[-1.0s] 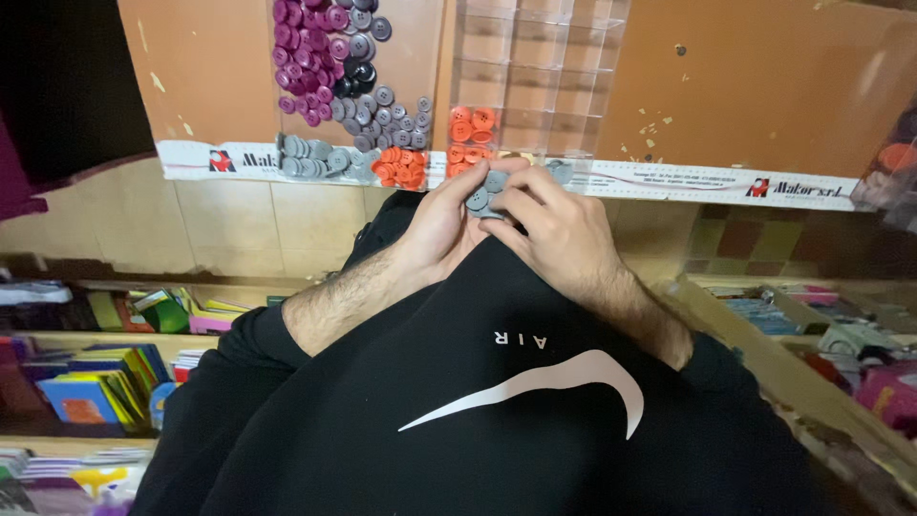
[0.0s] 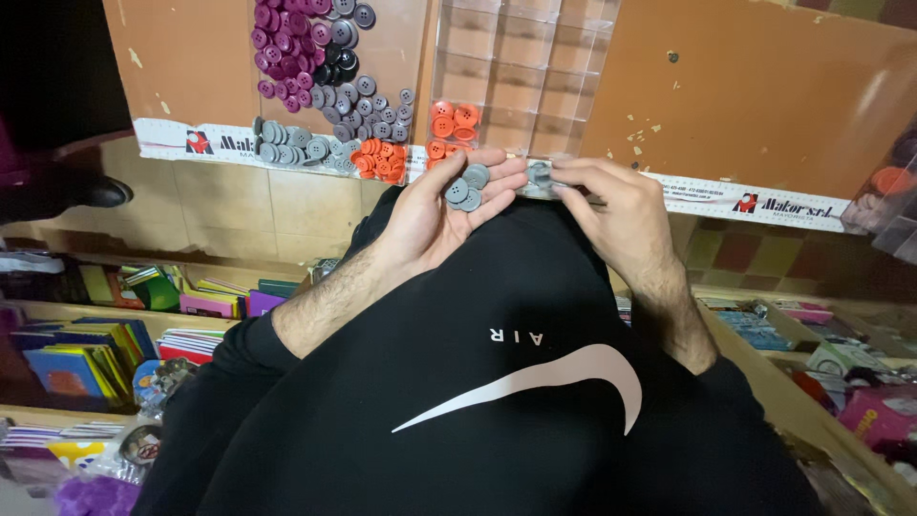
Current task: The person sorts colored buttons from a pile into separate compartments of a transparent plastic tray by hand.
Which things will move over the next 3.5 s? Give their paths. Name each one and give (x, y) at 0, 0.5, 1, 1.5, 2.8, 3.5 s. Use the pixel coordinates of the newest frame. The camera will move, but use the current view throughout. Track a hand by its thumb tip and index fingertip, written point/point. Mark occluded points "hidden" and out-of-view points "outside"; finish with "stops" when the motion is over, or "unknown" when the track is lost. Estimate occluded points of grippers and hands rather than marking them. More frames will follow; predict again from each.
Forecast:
gray button: hidden hidden (512, 184) (551, 174) hidden hidden
gray button: hidden hidden hidden hidden (494, 195) (553, 166)
left hand: (461, 151)/(503, 152) (468, 143)/(520, 154) (471, 147)/(519, 161) (454, 146)/(493, 161) (461, 153)/(512, 157) (453, 207)/(476, 165)
right hand: (559, 181)/(549, 176) (520, 177)/(515, 160) (502, 189)/(499, 173) (550, 186)/(560, 172) (494, 189)/(485, 186) (563, 175)/(553, 155)

